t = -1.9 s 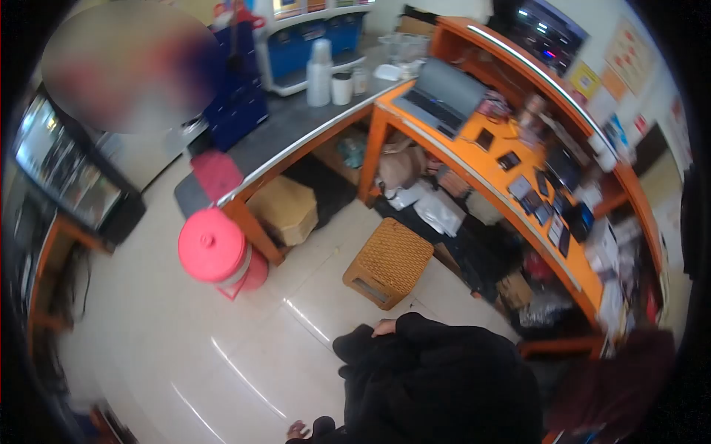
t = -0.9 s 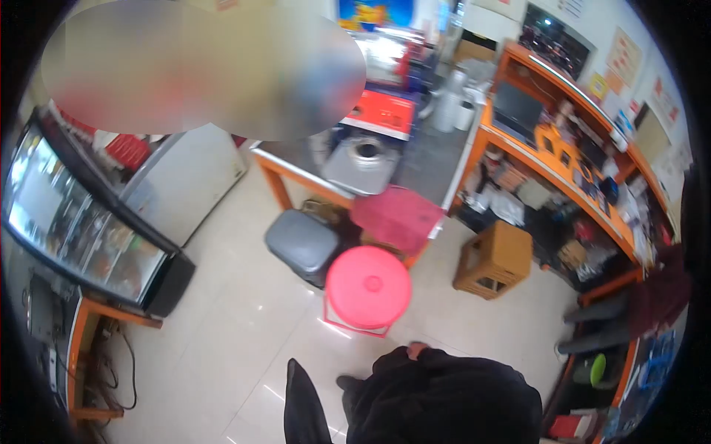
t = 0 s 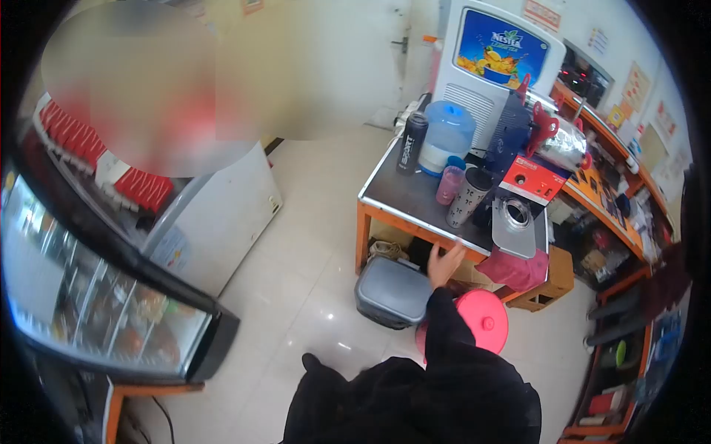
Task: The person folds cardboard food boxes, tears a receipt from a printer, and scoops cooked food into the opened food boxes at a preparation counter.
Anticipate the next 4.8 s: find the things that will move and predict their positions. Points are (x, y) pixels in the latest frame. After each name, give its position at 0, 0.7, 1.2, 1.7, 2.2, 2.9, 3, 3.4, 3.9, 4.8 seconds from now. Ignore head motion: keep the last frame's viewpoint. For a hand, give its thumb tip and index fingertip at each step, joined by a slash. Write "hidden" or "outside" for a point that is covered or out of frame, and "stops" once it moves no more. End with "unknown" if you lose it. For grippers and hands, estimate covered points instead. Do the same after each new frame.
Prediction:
gray patterned tumbler with black lid: (469, 198) (417, 257) (455, 289) (516, 269) (549, 271) (545, 281) (544, 282) (545, 282) (543, 282) (531, 288)
left hand: (297, 396)/(291, 397) (330, 242)/(347, 218) (468, 290)/(485, 282) (530, 270)/(547, 245) (523, 227)/(541, 236) (516, 251)/(537, 262) (510, 256)/(534, 265) (520, 262)/(545, 272) (492, 272)/(531, 274) (552, 310)/(562, 265)
right hand: (436, 247)/(458, 238) (389, 266)/(427, 248) (428, 302)/(476, 268) (492, 281)/(534, 259) (540, 282)/(558, 271) (538, 305)/(554, 284) (538, 306)/(554, 286) (536, 305)/(557, 300) (541, 307)/(556, 286) (511, 292)/(564, 266)

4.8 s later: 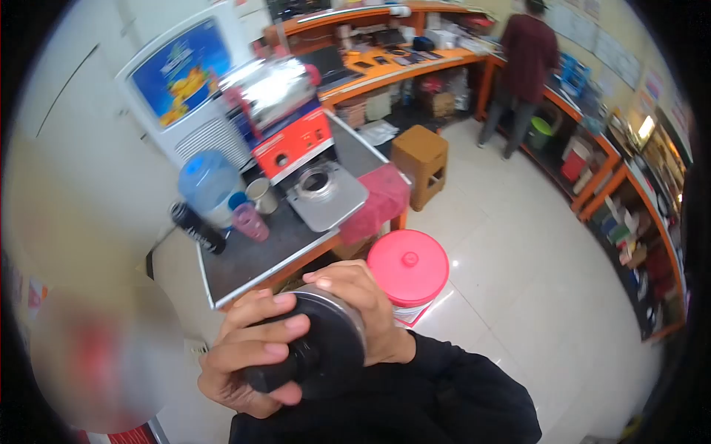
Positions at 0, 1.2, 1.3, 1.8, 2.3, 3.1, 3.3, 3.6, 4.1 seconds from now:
gray patterned tumbler with black lid: (314, 339) (309, 355) (288, 354) (268, 199) hidden hidden hidden hidden hidden
left hand: (311, 405)/(272, 344) (294, 377)/(307, 356) (269, 360)/(279, 337) (226, 417)/(216, 408) (213, 435)/(212, 433) outside outside (124, 380)/(120, 380) (122, 371)/(122, 371)
right hand: (310, 346)/(322, 280) (352, 369)/(292, 337) (334, 362)/(281, 338) (253, 230)/(269, 211) (208, 372)/(206, 358) (137, 321)/(137, 318) (119, 333)/(118, 329) (120, 355)/(117, 350) (117, 351)/(116, 348)

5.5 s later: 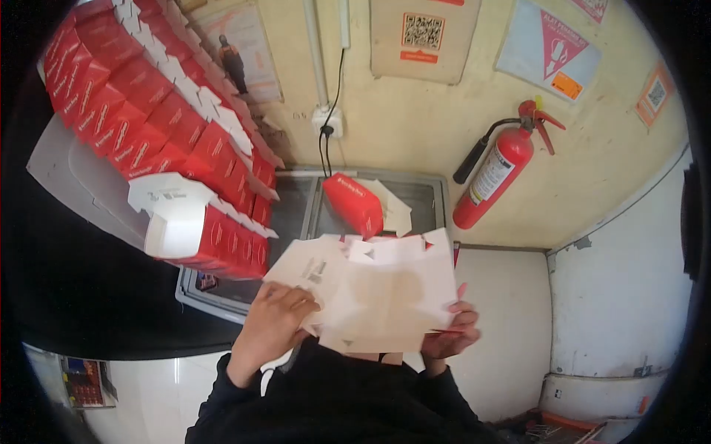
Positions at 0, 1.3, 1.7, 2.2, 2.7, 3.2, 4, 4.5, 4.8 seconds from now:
red and white cardboard food box: (361, 205) (361, 205) (348, 208) (162, 189) (147, 245) stops
red and white cardboard food box: (369, 293) (312, 307) (300, 316) (305, 314) (299, 313) (240, 383) outside outside outside
left hand: (314, 327)/(319, 308) (330, 326)/(334, 323) (321, 338)/(323, 334) (338, 348)/(342, 344) (318, 343)/(320, 339) (233, 426)/(227, 412) outside outside outside
right hand: (452, 323)/(456, 314) (352, 326)/(345, 317) (356, 193)/(374, 181) (208, 245)/(191, 235) (217, 302)/(217, 293) (229, 417)/(225, 409) outside outside outside

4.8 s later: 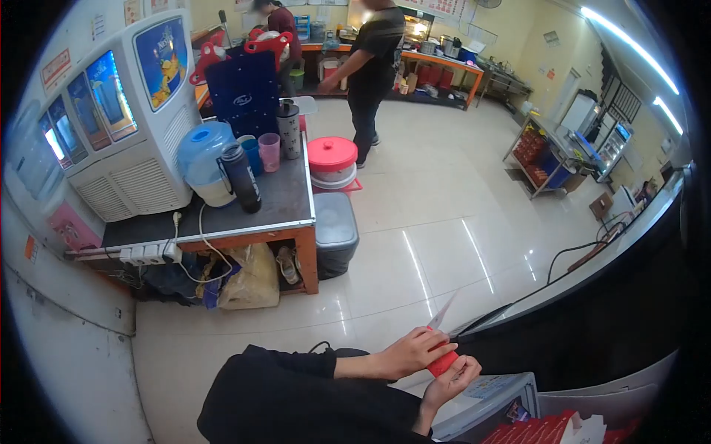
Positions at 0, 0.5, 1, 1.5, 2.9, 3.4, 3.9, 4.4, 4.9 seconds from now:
red and white cardboard food box: (441, 350) (431, 361) (384, 346) (384, 377) (412, 397) (402, 386) (427, 386) (512, 421) (609, 427)
left hand: (433, 357)/(453, 344) (397, 379)/(415, 371) (395, 357)/(412, 342) (350, 401)/(352, 400) (403, 410)/(398, 403) (402, 394)/(397, 387) (423, 379)/(430, 374) outside/(506, 439) outside
right hand: (463, 357)/(464, 359) (456, 385)/(444, 367) (365, 373)/(410, 363) (399, 392)/(396, 383) (416, 415)/(422, 413) (409, 403)/(408, 408) (428, 391)/(423, 398) outside outside

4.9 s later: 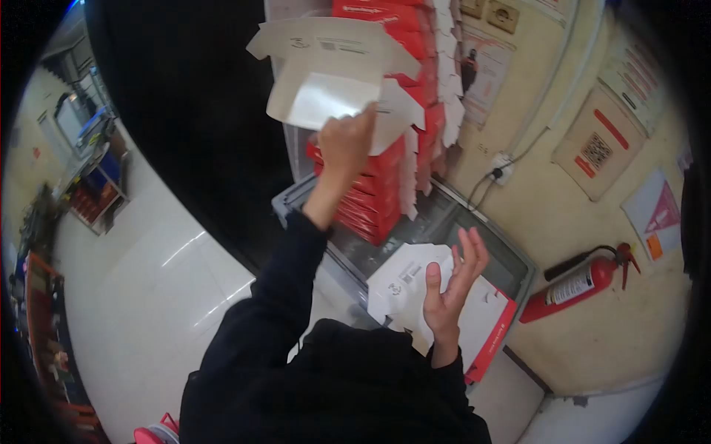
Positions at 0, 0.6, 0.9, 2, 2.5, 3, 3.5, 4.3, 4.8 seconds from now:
red and white cardboard food box: (331, 87) (354, 110) (367, 121) (366, 128) stops
red and white cardboard food box: (439, 305) (439, 305) (439, 305) (445, 303) (447, 308) (457, 303) (456, 302) (547, 364) (561, 359)
left hand: (373, 122)/(376, 114) (382, 141)/(380, 140) (390, 146)/(384, 143) (417, 346)/(425, 339) (437, 325)/(436, 323) (456, 322)/(455, 323) (428, 304)/(424, 299) (520, 338)/(534, 340) (515, 331)/(543, 331)
right hand: (432, 264)/(459, 233) (416, 291)/(416, 279) (410, 301)/(406, 292) (445, 371)/(460, 354) (457, 372)/(468, 358) (476, 329)/(480, 323) (479, 323)/(480, 318) (520, 369)/(525, 368) (538, 374)/(546, 391)

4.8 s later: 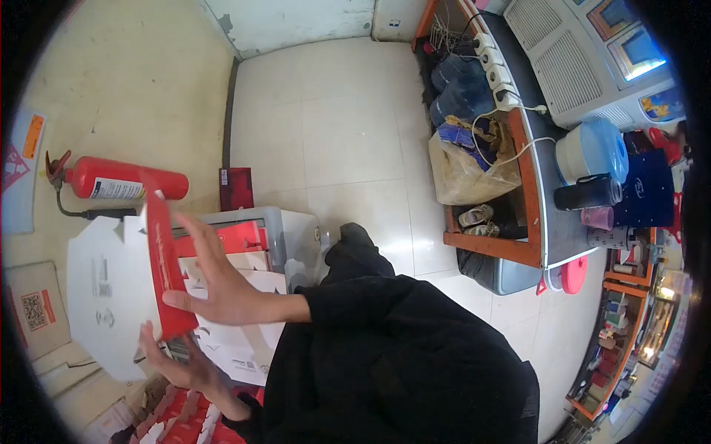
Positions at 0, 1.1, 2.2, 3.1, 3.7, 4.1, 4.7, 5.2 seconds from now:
red and white cardboard food box: (133, 283) (218, 362) (217, 373) (219, 393) (233, 433) outside outside outside
red and white cardboard food box: (235, 327) (235, 327) (235, 327) (235, 327) (235, 327) (235, 327) (235, 327) (216, 372)
left hand: (179, 329)/(148, 325) (232, 370)/(235, 366) (226, 379)/(223, 373) outside/(221, 429) outside outside (272, 336)/(252, 337) (268, 326)/(255, 320)
right hand: (169, 299)/(171, 236) (216, 355)/(197, 356) (213, 368)/(202, 370) (205, 400)/(201, 387) outside/(230, 440) outside (202, 328)/(192, 326) (262, 299)/(240, 299)

